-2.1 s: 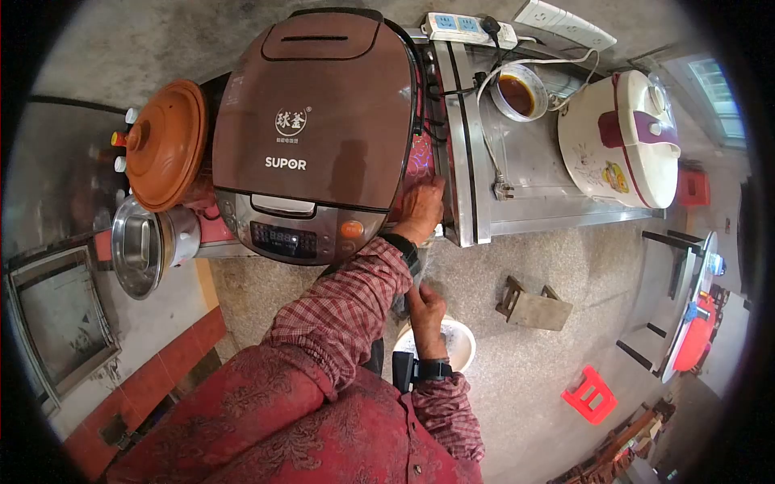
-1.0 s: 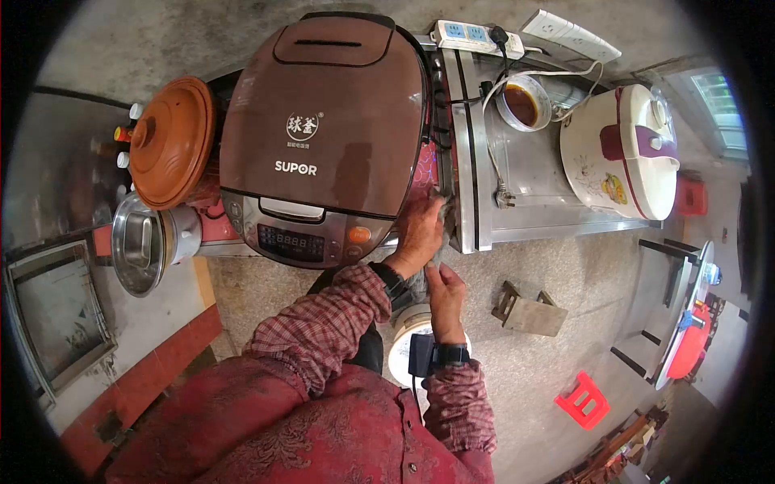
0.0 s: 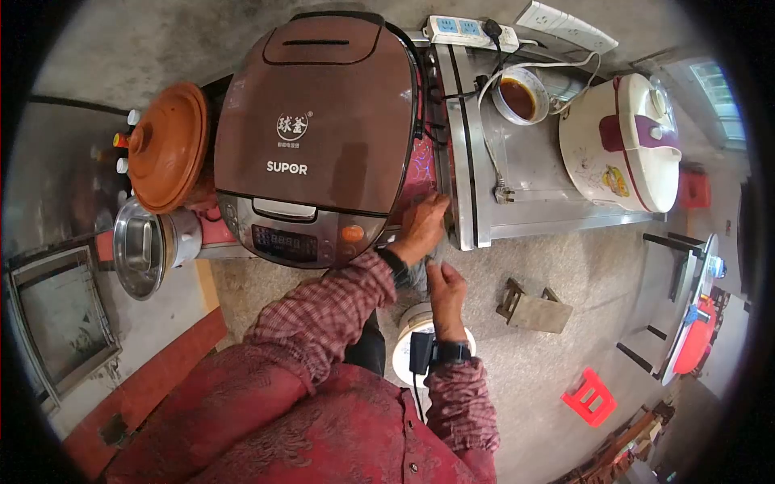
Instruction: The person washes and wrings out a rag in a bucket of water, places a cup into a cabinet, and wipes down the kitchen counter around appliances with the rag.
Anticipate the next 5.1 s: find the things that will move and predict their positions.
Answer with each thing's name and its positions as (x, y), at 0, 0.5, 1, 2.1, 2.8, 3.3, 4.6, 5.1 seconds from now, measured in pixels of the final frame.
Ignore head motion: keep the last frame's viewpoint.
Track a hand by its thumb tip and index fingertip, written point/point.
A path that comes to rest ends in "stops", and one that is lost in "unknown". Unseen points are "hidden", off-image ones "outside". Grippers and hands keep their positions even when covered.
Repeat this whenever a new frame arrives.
gray cleaning rag: (421, 269) (408, 280) (405, 285) (420, 264) (425, 257) (406, 291) (439, 334) (423, 291)
left hand: (443, 214)/(450, 203) (429, 230)/(438, 217) (432, 241)/(439, 236) (441, 232)/(447, 212) (441, 223)/(446, 203) (425, 259)/(433, 235) (446, 319)/(441, 321) (436, 287)/(444, 275)
right hand: (435, 263)/(435, 276) (424, 278)/(422, 288) (419, 285)/(421, 300) (432, 266)/(435, 276) (431, 260)/(433, 270) (426, 300)/(428, 308) (452, 347)/(455, 341) (435, 316)/(440, 300)

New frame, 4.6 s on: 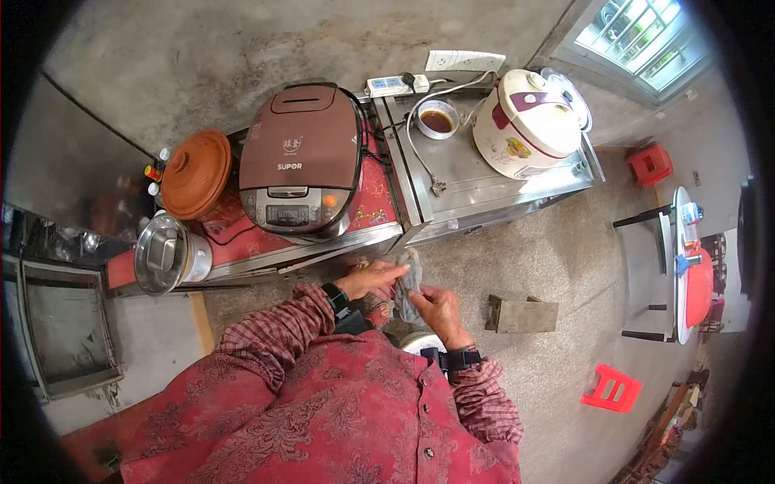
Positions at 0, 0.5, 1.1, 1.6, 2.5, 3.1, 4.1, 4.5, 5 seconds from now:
gray cleaning rag: (408, 286) (388, 254) (388, 236) (390, 235) (385, 240) (386, 246) (379, 249) (396, 236) (394, 225)
left hand: (408, 266)/(409, 280) (396, 243)/(401, 239) (393, 227)/(391, 213) (399, 226)/(392, 211) (395, 228)/(392, 213) (393, 241)/(390, 231) (388, 261)/(392, 251) (403, 224)/(402, 219) (399, 208)/(392, 201)
right hand: (421, 293)/(424, 293) (401, 270)/(405, 263) (434, 348)/(435, 349) (441, 363)/(438, 364) (457, 380)/(453, 380) (441, 387)/(448, 391) (444, 375)/(449, 378) (451, 362)/(446, 364) (449, 361)/(448, 361)

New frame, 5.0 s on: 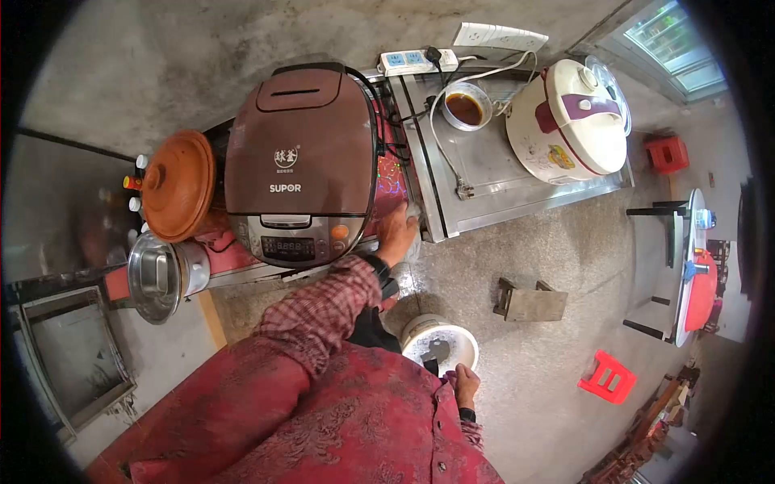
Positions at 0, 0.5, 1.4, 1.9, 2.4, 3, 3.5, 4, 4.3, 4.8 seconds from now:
gray cleaning rag: (412, 235) (407, 234) (393, 266) (438, 297) (421, 312) (406, 241) (409, 235) (408, 225) (391, 261) (417, 248)
left hand: (417, 215)/(410, 206) (416, 236)/(417, 232) (402, 252)/(411, 236) (426, 285)/(447, 270) (436, 299)/(438, 286) (421, 229)/(413, 219) (422, 231)/(417, 225) (421, 230)/(415, 228) (419, 260)/(416, 259) (422, 233)/(414, 224)
right hand: (460, 366)/(458, 364) (456, 374)/(456, 378) (461, 374)/(456, 382) (477, 344)/(475, 339) (475, 337)/(480, 328) (461, 383)/(456, 385) (464, 374)/(458, 379) (460, 384)/(457, 384) (462, 388)/(456, 391) (473, 374)/(465, 379)

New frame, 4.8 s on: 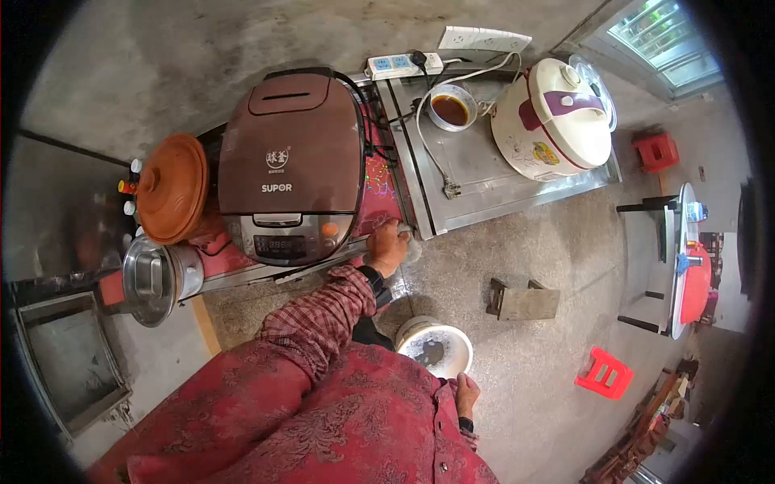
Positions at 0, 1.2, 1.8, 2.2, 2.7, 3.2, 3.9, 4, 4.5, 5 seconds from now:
gray cleaning rag: (407, 247) (405, 240) (396, 248) (399, 246) (403, 236) (383, 269) (403, 241) (397, 242) (404, 248) (391, 279)
left hand: (411, 232)/(403, 224) (409, 212)/(404, 209) (402, 232)/(396, 231) (404, 226)/(397, 220) (409, 214)/(403, 212) (403, 267)/(400, 266) (409, 227)/(405, 226) (406, 238)/(401, 238) (409, 219)/(405, 214) (404, 255)/(400, 249)
right hand: (467, 372)/(460, 377) (463, 387)/(456, 393) (459, 382)/(456, 386) (460, 374)/(454, 380) (458, 372)/(449, 377) (459, 378)/(450, 381) (455, 385)/(447, 389) (456, 384)/(447, 389) (458, 376)/(453, 374) (457, 380)/(451, 385)

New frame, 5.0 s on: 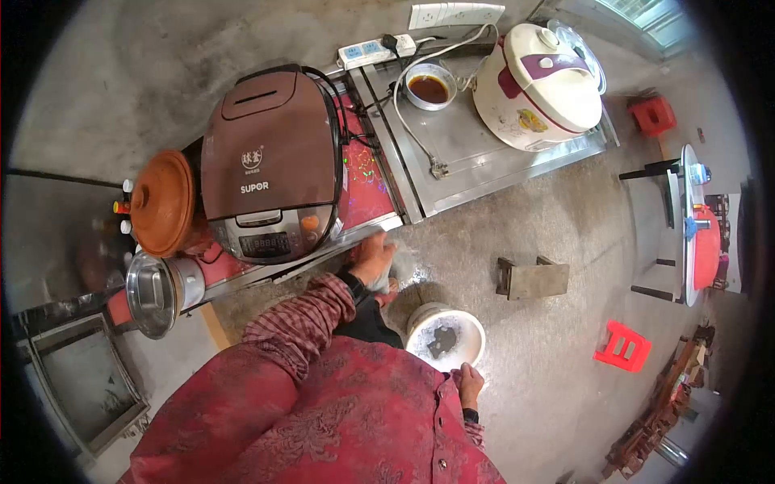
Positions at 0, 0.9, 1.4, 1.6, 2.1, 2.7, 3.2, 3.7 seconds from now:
gray cleaning rag: (387, 267) (461, 291) (456, 312) (466, 338) hidden hidden hidden (479, 345)
left hand: (398, 242)/(394, 237) (471, 284)/(472, 272) (465, 308)/(470, 291) (404, 287)/(401, 277) (292, 314)/(288, 322) (300, 311)/(300, 317) (300, 319)/(295, 324) (317, 307)/(311, 307)
right hand: (467, 365)/(461, 371) (492, 305)/(493, 293) (461, 324)/(469, 318) (478, 347)/(489, 351) (466, 357)/(473, 363) (466, 354)/(471, 361) (468, 350)/(474, 356) (481, 355)/(485, 361)

